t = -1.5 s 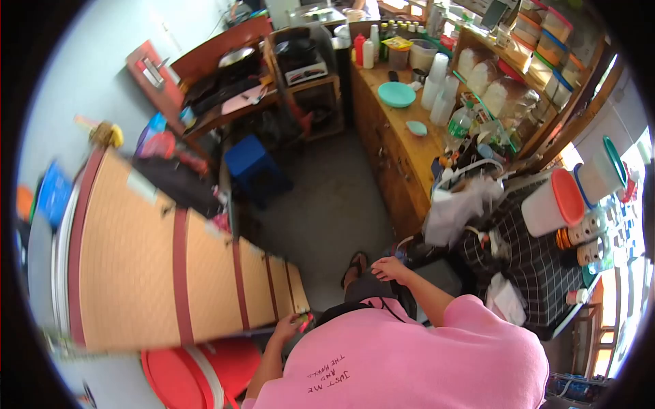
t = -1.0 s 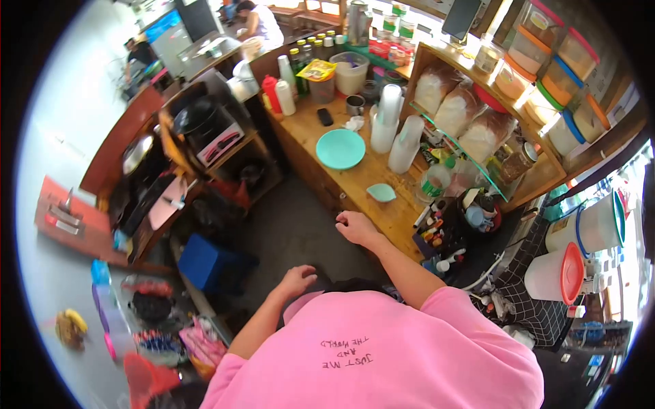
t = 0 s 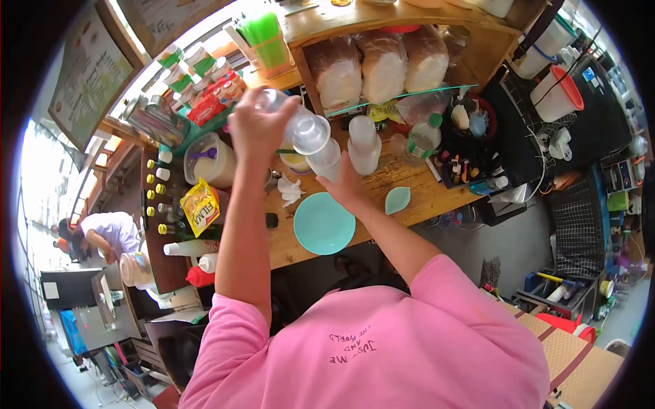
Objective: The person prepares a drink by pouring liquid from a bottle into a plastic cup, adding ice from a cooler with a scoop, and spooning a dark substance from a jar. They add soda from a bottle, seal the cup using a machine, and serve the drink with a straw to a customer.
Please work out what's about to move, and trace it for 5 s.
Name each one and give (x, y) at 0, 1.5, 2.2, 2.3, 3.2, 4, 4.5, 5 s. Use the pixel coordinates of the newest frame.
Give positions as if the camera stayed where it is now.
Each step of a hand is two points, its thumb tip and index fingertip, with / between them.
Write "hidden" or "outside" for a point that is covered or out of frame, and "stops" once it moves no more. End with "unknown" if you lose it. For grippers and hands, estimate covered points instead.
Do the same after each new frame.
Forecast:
stack of clear plastic cups: (297, 123) (249, 124) (294, 119) (313, 127) (318, 147) stops
clear plastic cup: hidden (325, 156) (422, 118) (429, 133) (358, 195) (352, 211) (346, 204) (343, 205)
glass bottle of orange syrup: hidden hidden hidden hidden hidden (153, 186) (140, 188) (135, 185)
left hand: (296, 97)/(264, 86) (275, 113)/(251, 106) (325, 126)/(279, 113) (334, 132)/(292, 118) (272, 246)/(263, 237) (143, 175)/(141, 173) (128, 174)/(126, 176) (117, 179)/(120, 176)
right hand: (321, 172)/(340, 148) (329, 176)/(339, 157) (439, 119)/(435, 122) (451, 132)/(447, 137) (359, 211)/(360, 210) (345, 230)/(344, 224) (342, 222)/(340, 217) (340, 223)/(337, 217)

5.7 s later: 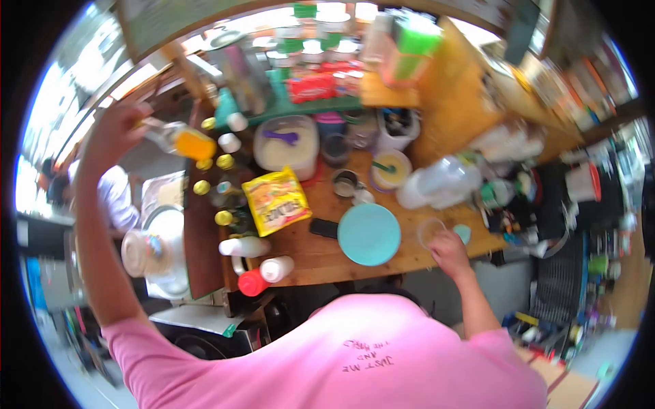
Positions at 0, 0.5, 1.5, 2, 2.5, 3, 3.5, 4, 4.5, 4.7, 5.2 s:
clear plastic cup: (432, 233) (432, 230) (433, 230) (433, 230) (433, 230) (433, 230) (433, 230) (428, 230) (428, 228) (426, 227) (419, 227)
glass bottle of orange syrup: (179, 139) (301, 265) (511, 274) (481, 291) (442, 291) (429, 287) (412, 276) (404, 264) (401, 263) stops
yellow bottle cap: (137, 124) (224, 278) (540, 256) (535, 276) (491, 272) (469, 222) (457, 220) (460, 220) (460, 220) (460, 220) (454, 217)
left hand: (135, 124)/(142, 107) (194, 270)/(206, 232) (500, 280)/(505, 262) (488, 298)/(489, 281) (452, 296)/(450, 280) (435, 295)/(436, 281) (419, 282)/(420, 247) (412, 273)/(414, 239) (408, 267)/(413, 234) stops
right hand: (433, 249)/(432, 246) (440, 250)/(442, 238) (530, 248)/(531, 246) (524, 273)/(527, 263) (486, 269)/(483, 267) (465, 223)/(460, 215) (454, 225)/(453, 210) (428, 245)/(430, 213) (428, 245)/(433, 211) (430, 245)/(434, 213) (448, 216)/(447, 207)

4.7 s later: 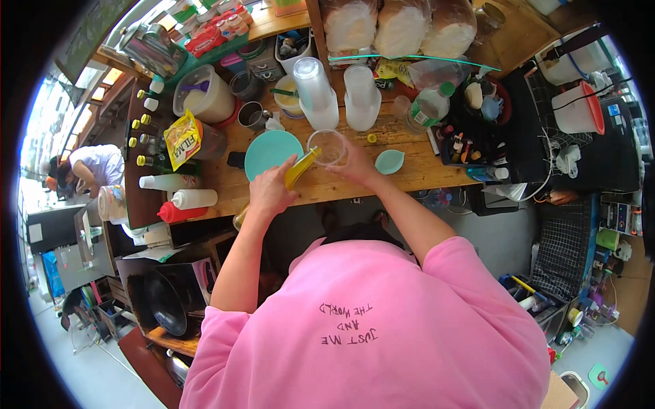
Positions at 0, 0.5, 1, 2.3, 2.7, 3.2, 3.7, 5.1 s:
glass bottle of orange syrup: (279, 185) (278, 183) (277, 182) (290, 183) (304, 189) (308, 204) (307, 207) (255, 175)
yellow bottle cap: (372, 138) (370, 137) (369, 137) (348, 138) (327, 142) (347, 160) hidden (263, 146)
left hand: (290, 191)/(295, 154) (290, 188)/(293, 154) (287, 188)/(292, 154) (297, 192)/(295, 156) (317, 188)/(303, 152) (327, 204)/(326, 163) (330, 201)/(320, 155) (262, 183)/(267, 162)
right hand: (328, 167)/(336, 131) (372, 138)/(370, 128) (374, 134)/(372, 132) (345, 139)/(344, 127) (324, 143)/(317, 130) (341, 152)/(328, 145) (324, 135)/(348, 134) (273, 134)/(289, 128)

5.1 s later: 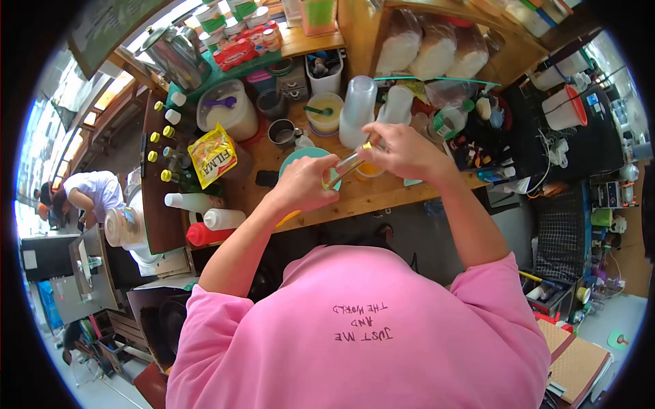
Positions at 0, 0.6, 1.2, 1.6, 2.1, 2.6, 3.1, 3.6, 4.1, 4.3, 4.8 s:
glass bottle of orange syrup: (322, 184) (332, 188) (326, 184) (327, 182) (327, 181) (325, 180) (337, 182) (337, 184) (366, 184) (360, 173) (193, 132)
yellow bottle cap: (366, 148) (399, 132) (388, 152) (387, 154) (385, 155) (384, 157) (375, 145) (379, 134) (397, 127) (405, 123) (194, 74)
left hand: (332, 192)/(334, 171) (342, 194)/(345, 177) (337, 190)/(337, 170) (338, 189)/(338, 168) (339, 188)/(339, 167) (338, 188)/(338, 166) (349, 183)/(349, 160) (355, 186)/(362, 162) (381, 171)/(382, 153) (376, 166)/(376, 146) (207, 123)/(190, 95)
right hand: (362, 141)/(367, 137) (399, 141)/(393, 125) (387, 155)/(385, 148) (387, 156)/(384, 148) (385, 158)/(383, 147) (383, 163)/(381, 150) (378, 150)/(373, 140) (387, 149)/(385, 132) (410, 128)/(409, 130) (410, 130)/(413, 139) (163, 85)/(226, 87)

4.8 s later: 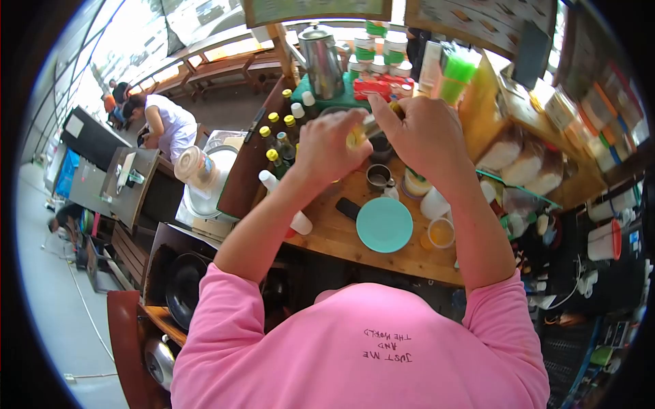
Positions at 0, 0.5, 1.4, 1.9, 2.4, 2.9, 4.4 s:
clear plastic cup: (439, 234) (440, 234) (441, 234) (442, 231) (445, 239) (452, 269) outside
glass bottle of orange syrup: (350, 141) (256, 84) (275, 104) (281, 113) (281, 114) (279, 107) hidden
yellow bottle cap: (394, 107) (238, 56) (274, 86) (281, 99) (285, 102) (286, 102) hidden
left hand: (365, 141)/(363, 112) (257, 63)/(254, 65) (287, 101)/(287, 99) (292, 114)/(295, 108) (294, 117)/(297, 116) (287, 112)/(294, 107) (568, 405)/(569, 407)
right hand: (373, 99)/(405, 129) (372, 208)/(392, 218) (423, 249)/(432, 254) (427, 230)/(455, 226) (429, 241)/(455, 232) (434, 275)/(460, 257) outside

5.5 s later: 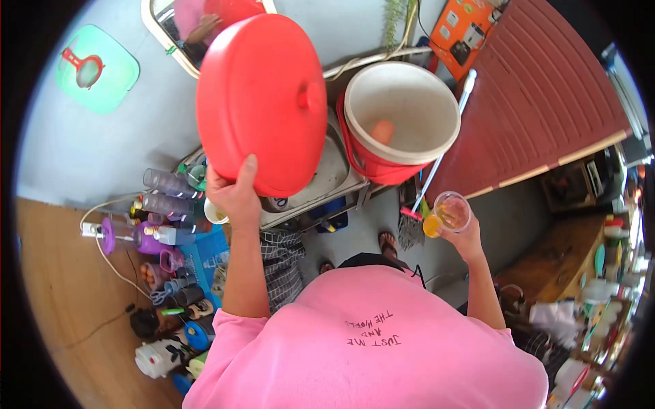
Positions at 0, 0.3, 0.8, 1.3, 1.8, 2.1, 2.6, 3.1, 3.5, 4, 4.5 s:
clear plastic cup: (448, 215) (421, 254) (452, 284) (483, 314) (484, 285) (482, 251) (458, 259) (451, 254) (443, 259) (435, 270) (493, 250)
red cooler lid: (262, 105) (213, 122) (358, 151) (445, 159) (457, 163) (461, 168) (465, 173) stops
orange ice scoop: (381, 133) (381, 133) (381, 133) (381, 133) (381, 133) (381, 133) (382, 134) (394, 123) (378, 125) (369, 153) (402, 153)
left hand: (251, 152)/(234, 143) (195, 164)/(186, 155) (299, 169)/(312, 141) (443, 124)/(444, 120) (479, 149)/(483, 147) (476, 131)/(496, 148) (389, 136)/(387, 133) (379, 123)/(380, 119) (366, 120)/(363, 116) (368, 139)/(367, 137) (391, 136)/(391, 133)
right hand: (438, 229)/(449, 199) (407, 265)/(425, 238) (437, 294)/(458, 272) (470, 318)/(490, 303) (471, 289)/(492, 275) (467, 254)/(489, 241) (443, 254)/(469, 254) (436, 245)/(461, 249) (427, 250)/(452, 252) (422, 262)/(444, 268) (475, 246)/(504, 247)

